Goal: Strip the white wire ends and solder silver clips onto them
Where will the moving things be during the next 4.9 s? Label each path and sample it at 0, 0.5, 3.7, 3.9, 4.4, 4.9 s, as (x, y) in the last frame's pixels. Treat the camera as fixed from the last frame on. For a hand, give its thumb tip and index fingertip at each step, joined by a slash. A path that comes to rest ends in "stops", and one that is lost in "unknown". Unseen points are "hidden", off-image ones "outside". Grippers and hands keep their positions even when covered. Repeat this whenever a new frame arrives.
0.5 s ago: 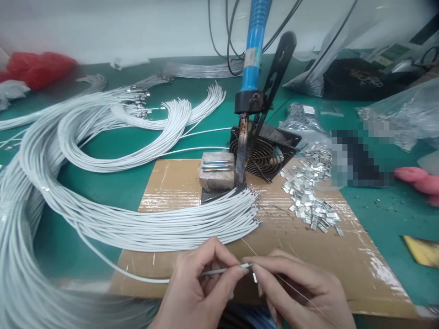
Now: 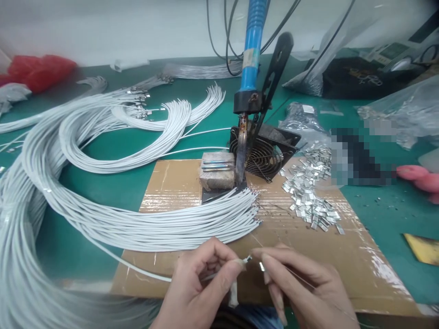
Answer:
single white wire: (141, 271) (142, 269) (147, 267) (147, 267) (147, 269) (149, 274)
small silver clip: (262, 267) (252, 272) (252, 271) (253, 274) (256, 272) (258, 269)
thin solder wire: (295, 275) (288, 281) (290, 292) (291, 293) (299, 313) outside
left hand: (246, 255)/(235, 279) (252, 257)/(235, 284) (255, 264)/(238, 281) (258, 269)/(237, 283) (259, 285)/(238, 296) outside
right hand: (263, 253)/(255, 249) (248, 262)/(242, 255) (249, 271)/(242, 259) (251, 272)/(243, 265) unknown

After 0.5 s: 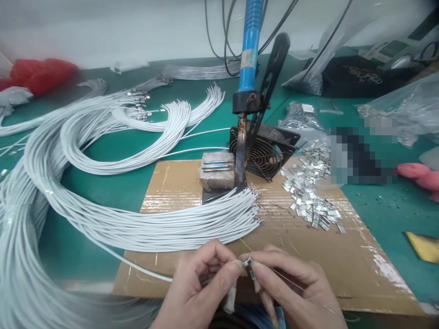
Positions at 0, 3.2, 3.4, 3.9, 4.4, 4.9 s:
single white wire: (143, 270) (148, 267) (148, 267) (147, 269) (150, 274) (146, 275)
small silver clip: (252, 271) (252, 271) (253, 273) (256, 271) (258, 269) (261, 267)
thin solder wire: (288, 280) (291, 291) (291, 291) (300, 311) outside (299, 287)
left hand: (252, 256)/(235, 283) (255, 263)/(238, 281) (258, 268)/(237, 282) (259, 284)/(239, 296) outside (248, 262)/(236, 281)
right hand: (248, 262)/(242, 255) (250, 270)/(242, 258) (251, 271)/(243, 264) unknown

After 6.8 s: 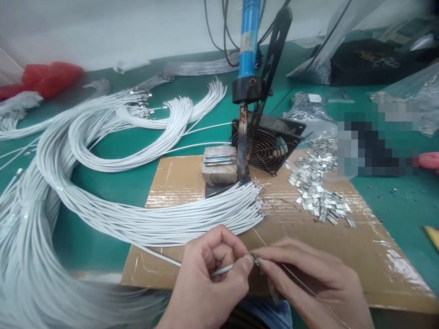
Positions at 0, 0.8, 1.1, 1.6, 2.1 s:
single white wire: (156, 254) (158, 254) (157, 254) (154, 249) (156, 245)
small silver clip: (257, 260) (256, 256) (276, 257) (260, 236) (247, 226)
thin solder wire: (302, 284) (303, 285) (314, 270) (302, 260) (285, 243)
left hand: (255, 255)/(244, 264) (255, 251)/(244, 263) (253, 246)/(243, 257) (248, 235)/(236, 242) (247, 230)/(235, 237)
right hand: (259, 261)/(244, 251) (258, 257)/(249, 251) (272, 248)/(262, 240) (262, 230)/(258, 236) (249, 224)/(246, 221)

